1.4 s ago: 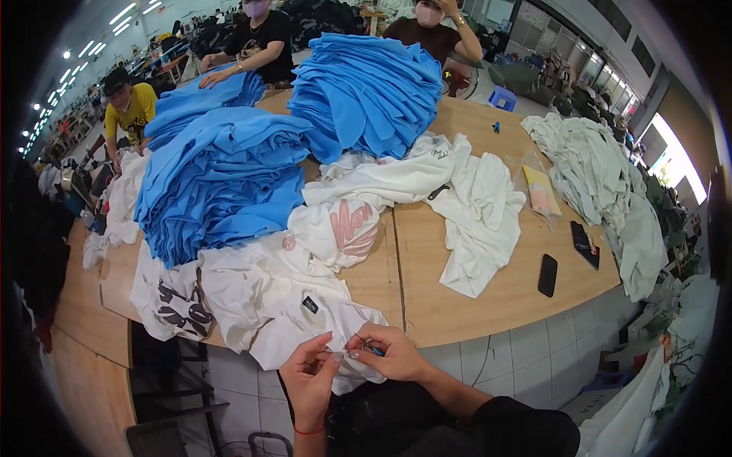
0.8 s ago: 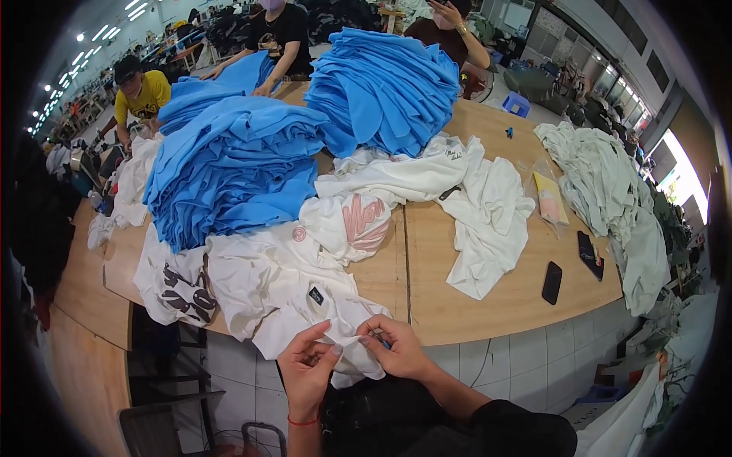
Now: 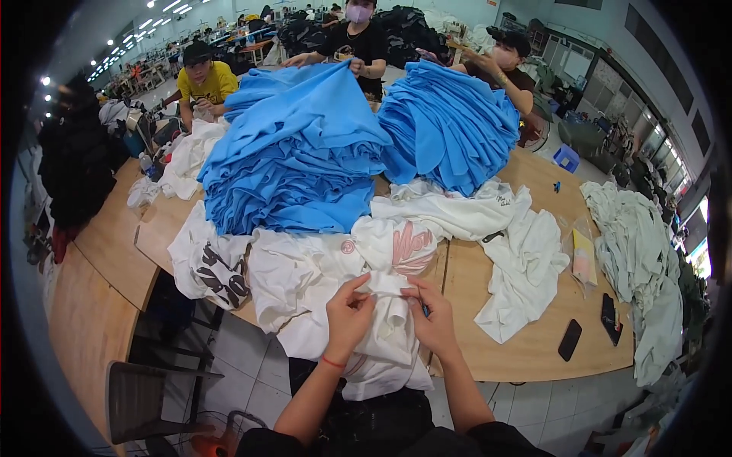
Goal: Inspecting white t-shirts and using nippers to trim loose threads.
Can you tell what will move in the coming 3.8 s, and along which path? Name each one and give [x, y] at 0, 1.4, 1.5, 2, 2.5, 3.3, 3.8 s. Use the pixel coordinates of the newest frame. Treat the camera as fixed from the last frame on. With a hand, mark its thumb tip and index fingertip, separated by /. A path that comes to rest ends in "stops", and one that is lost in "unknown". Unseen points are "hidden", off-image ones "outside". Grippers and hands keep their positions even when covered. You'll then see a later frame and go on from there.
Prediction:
blue thread nippers: [424, 307] [466, 304] stops
left hand: [373, 303]/[369, 281] [370, 263]/[380, 247] stops
right hand: [416, 303]/[410, 294] [302, 427]/[265, 386] outside/[249, 409] [296, 349]/[272, 314] [296, 430]/[240, 361] outside/[244, 404] [305, 399]/[277, 366]

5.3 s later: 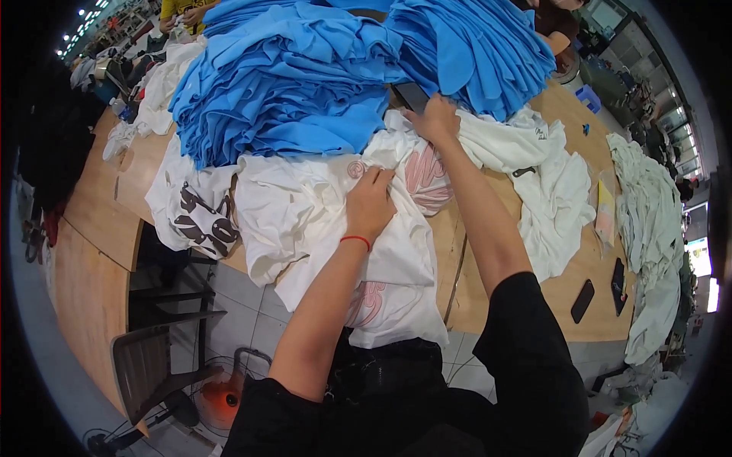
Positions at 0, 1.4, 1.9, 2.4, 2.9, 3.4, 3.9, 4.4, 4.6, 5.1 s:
white t-shirt with pink print and black label: [383, 274] [361, 281] [361, 284] stops
blue thread nippers: hidden [414, 341] [417, 337] [443, 324] [420, 336] [432, 327] [432, 330] [423, 338] [414, 338] [438, 326]
left hand: [383, 190]/[392, 173] [379, 341]/[394, 298] [388, 348]/[390, 310] [384, 333]/[381, 310] [389, 335]/[389, 313] [394, 338]/[394, 317] [385, 336]/[387, 322] [386, 328]/[386, 313] [391, 333]/[394, 315] [378, 327]/[375, 305]
right hand: [410, 113]/[431, 107] [402, 331]/[404, 317] [408, 335]/[408, 329] [415, 324]/[419, 319] [402, 326]/[405, 324] [410, 321]/[407, 324] [414, 318]/[414, 322] [395, 326]/[399, 321] [402, 322]/[406, 321] [419, 318]/[418, 325]

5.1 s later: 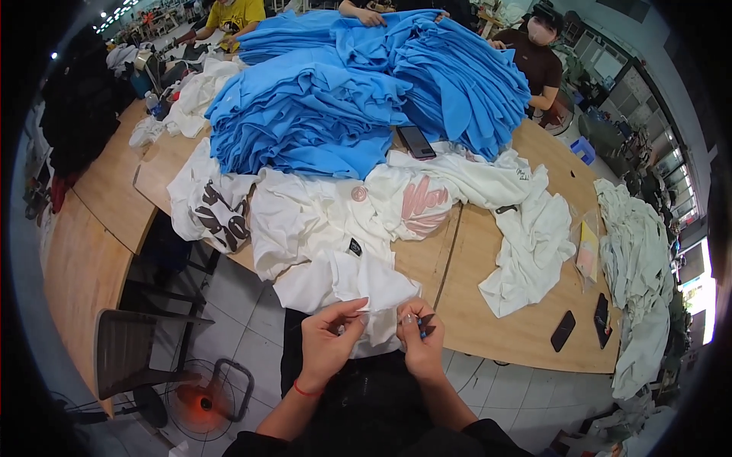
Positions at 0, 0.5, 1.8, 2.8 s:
blue thread nippers: [420, 328] [414, 327] [424, 318] [447, 321]
left hand: [366, 320]/[365, 301] [375, 326]/[375, 305] [375, 314]/[377, 308] [355, 303]/[359, 292]
right hand: [403, 314]/[401, 321] [393, 316]/[391, 313] [404, 310]/[403, 307] [425, 312]/[427, 296]

